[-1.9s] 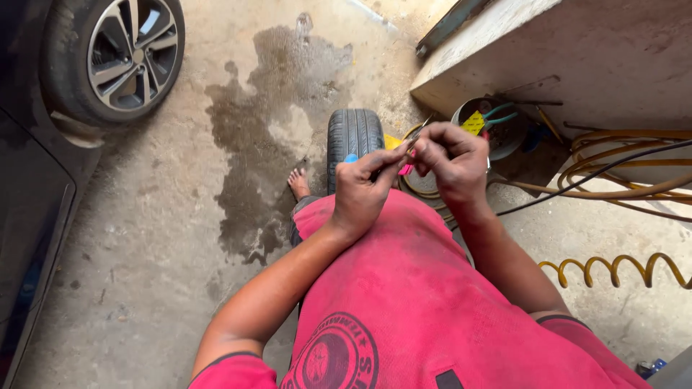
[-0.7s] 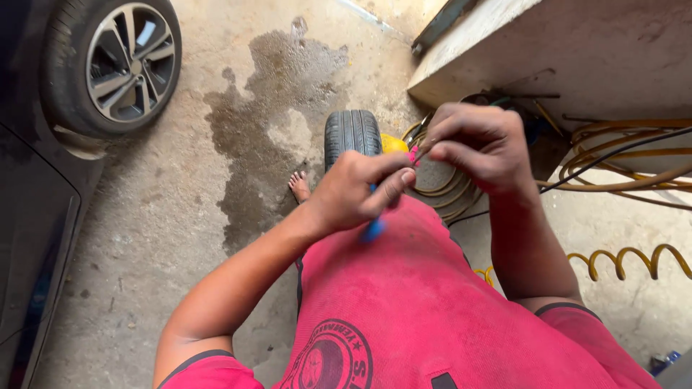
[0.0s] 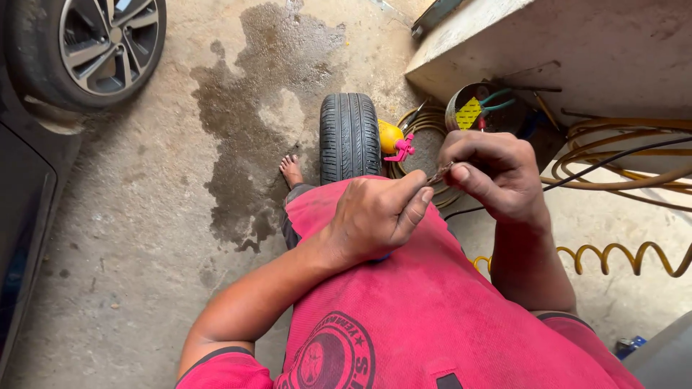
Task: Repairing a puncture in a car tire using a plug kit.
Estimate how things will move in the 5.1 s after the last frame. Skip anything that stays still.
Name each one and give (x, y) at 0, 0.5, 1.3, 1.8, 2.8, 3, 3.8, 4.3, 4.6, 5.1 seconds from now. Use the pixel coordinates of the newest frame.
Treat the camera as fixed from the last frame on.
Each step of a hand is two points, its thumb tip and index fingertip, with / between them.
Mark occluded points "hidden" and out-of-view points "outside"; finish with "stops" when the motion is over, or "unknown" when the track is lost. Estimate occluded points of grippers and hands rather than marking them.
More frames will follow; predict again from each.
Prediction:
blue-handled plug insertion tool: (381, 253) (379, 249) (330, 146) (330, 151) (379, 252) (381, 254) (384, 253) (381, 255) (381, 258) (378, 254)
brown tire plug strip: (440, 175) (428, 167) (421, 139) (417, 120) (390, 147) (387, 146) (400, 156) (394, 156) (401, 160) (423, 163)
left hand: (429, 192)/(415, 194) (422, 188)/(411, 187) (412, 153)/(400, 153) (405, 141)/(395, 141) (406, 178)/(404, 199) (418, 183)/(420, 191) (420, 186)/(422, 199) (417, 185)/(408, 209) (422, 190)/(414, 208) (415, 187)/(399, 210)
right hand: (453, 171)/(449, 173) (435, 164)/(434, 166) (476, 148)/(476, 128) (410, 118)/(432, 127) (437, 162)/(436, 158) (411, 163)/(427, 165) (419, 164)/(433, 171) (452, 164)/(445, 173) (427, 177)/(445, 184) (464, 174)/(470, 194)

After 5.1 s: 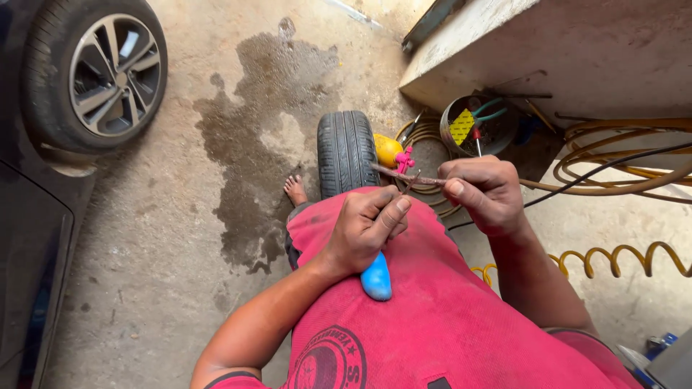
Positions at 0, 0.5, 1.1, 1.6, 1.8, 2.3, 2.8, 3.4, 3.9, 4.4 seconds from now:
blue-handled plug insertion tool: (376, 270) (363, 220) (344, 219) (336, 221) (338, 223) (347, 204) (345, 191) (345, 201) (350, 207) (356, 207)
brown tire plug strip: (411, 177) (393, 134) (404, 139) (411, 150) (411, 151) (391, 124) (380, 110) (380, 119) (382, 126) (386, 123)
left hand: (406, 202)/(393, 225) (393, 155)/(387, 176) (404, 156)/(398, 173) (401, 162)/(388, 188) (402, 165)/(392, 190) (393, 142)/(389, 157) (383, 126)/(382, 143) (393, 141)/(389, 160) (384, 139)/(384, 157) (385, 139)/(386, 143)
right hand: (451, 184)/(461, 203) (469, 132)/(468, 108) (412, 125)/(416, 106) (379, 133)/(378, 128) (373, 135)/(372, 127) (412, 134)/(414, 122) (449, 105)/(428, 117) (380, 115)/(368, 94) (403, 134)/(401, 124) (410, 136)/(410, 122)

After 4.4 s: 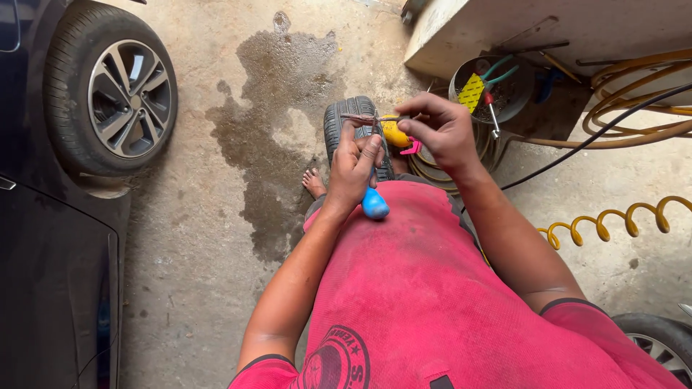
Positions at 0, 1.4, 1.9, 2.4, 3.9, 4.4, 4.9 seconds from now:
blue-handled plug insertion tool: (373, 198) hidden (435, 124) hidden (375, 203) (366, 191) (370, 161)
brown tire plug strip: (375, 118) hidden hidden hidden (350, 149) (369, 157) (392, 176)
loose car tire: (356, 138) (348, 125) (340, 146) (346, 137) (346, 167) stops
left hand: (377, 134)/(380, 137) (323, 140)/(322, 135) (348, 172)/(328, 149) (351, 142)/(330, 130) (349, 149)/(358, 142) (355, 155)/(361, 144) (375, 170)/(375, 144)
right hand: (401, 126)/(400, 111) (377, 113)/(373, 117) (432, 145)/(431, 146) (454, 128)/(456, 130) (370, 203)/(359, 196) (402, 162)/(401, 151) (406, 182)/(414, 166)

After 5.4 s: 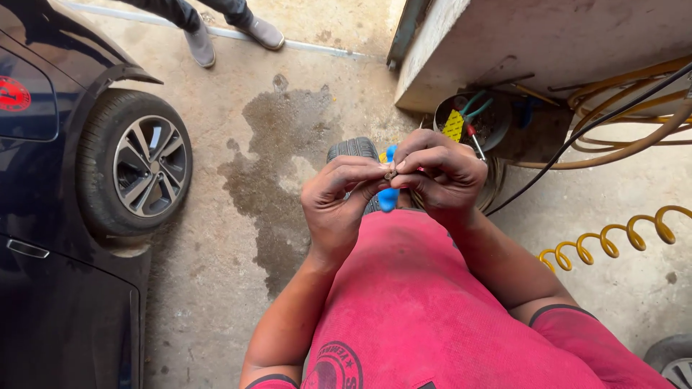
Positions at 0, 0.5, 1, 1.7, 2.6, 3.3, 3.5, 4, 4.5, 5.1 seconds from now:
blue-handled plug insertion tool: (389, 192) (391, 158) (398, 200) (400, 176) (439, 162) (430, 158) (428, 160) (377, 176) (388, 163) (388, 150)
brown tire plug strip: (390, 172) (393, 183) (393, 188) (373, 157) (370, 107) (361, 112) (360, 113) (405, 154) (407, 179) (411, 178)
left hand: (382, 181)/(381, 170) (386, 187)/(388, 176) (392, 191)/(396, 178) (373, 150)/(385, 145) (342, 132)/(334, 78) (354, 105)/(357, 93) (353, 108)/(359, 95) (397, 159)/(401, 149) (401, 179)/(404, 164) (407, 177)/(411, 167)
right hand: (389, 183)/(405, 168) (391, 195)/(402, 177) (396, 208)/(400, 182) (415, 159)/(391, 160) (455, 149)/(432, 151) (439, 153)/(412, 153) (438, 156)/(412, 157) (420, 168)/(412, 147) (410, 178)/(408, 173) (415, 181)/(415, 179)

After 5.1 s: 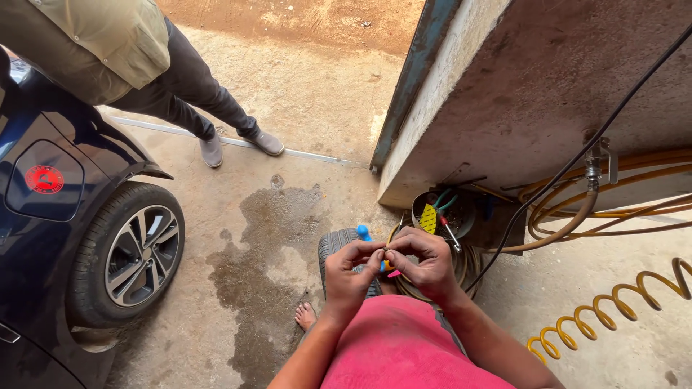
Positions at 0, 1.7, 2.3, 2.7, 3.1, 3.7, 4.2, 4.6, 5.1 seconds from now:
blue-handled plug insertion tool: (370, 244) hidden (381, 247) (365, 238) (364, 213) (355, 214) stops
brown tire plug strip: (385, 255) hidden (398, 198) (376, 215) (365, 197) stops
yellow spray bottle with pink nozzle: (389, 268) (389, 268) (389, 268) (389, 268) (389, 268) (382, 238) (384, 221) (388, 218) (385, 209)
left hand: (382, 254)/(384, 246) (376, 158)/(380, 142) (375, 206)/(378, 194) (363, 227)/(369, 221) (366, 201)/(367, 205) (360, 202)/(360, 205) stops

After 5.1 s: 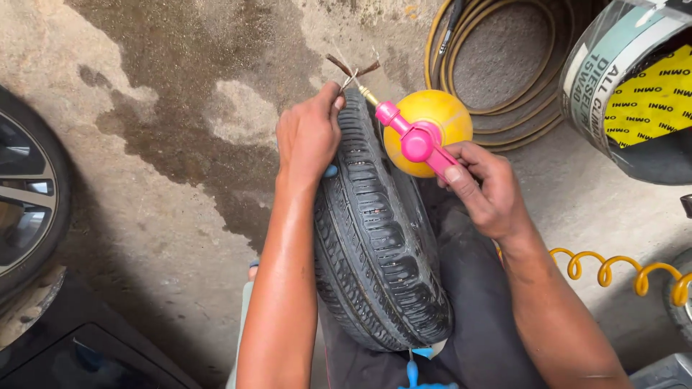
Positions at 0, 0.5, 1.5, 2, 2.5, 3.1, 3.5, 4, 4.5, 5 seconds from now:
blue-handled plug insertion tool: (329, 162) (324, 161) (331, 168) (330, 177) (330, 178) (340, 243) (328, 315) (364, 285) (362, 283) (363, 294)
brown tire plug strip: (354, 71) (354, 73) (357, 76) (360, 87) (354, 87) (328, 139) (299, 252) (332, 225) (328, 228) hidden
yellow spray bottle with pink nozzle: (426, 133) (425, 134) (439, 47) (422, 22) stops
blue T-handle reamer tool: (414, 378) (414, 378) (414, 378) (414, 378) (414, 378) (414, 378) (414, 378) (395, 312) (378, 329) outside
loose car tire: (379, 227) (379, 227) (379, 227) (379, 227) (379, 227) (379, 227) (361, 189) (376, 175) (370, 176) (374, 199)
left hand: (339, 98)/(335, 96) (340, 98)/(336, 96) (344, 104)/(344, 104) (351, 115)/(355, 123) (351, 116)/(355, 126) (328, 170)/(338, 168) (332, 279)/(299, 253) (367, 259)/(324, 234) (363, 259)/(323, 231) (367, 269)/(334, 235)
right hand: (449, 169)/(439, 162) (445, 168)/(436, 160) (448, 75)/(450, 67) (463, 31)/(472, 15) (377, 113)/(378, 104) (397, 217)/(395, 204) (402, 354)/(394, 304) (382, 311)/(397, 313) (372, 324)/(386, 316) outside

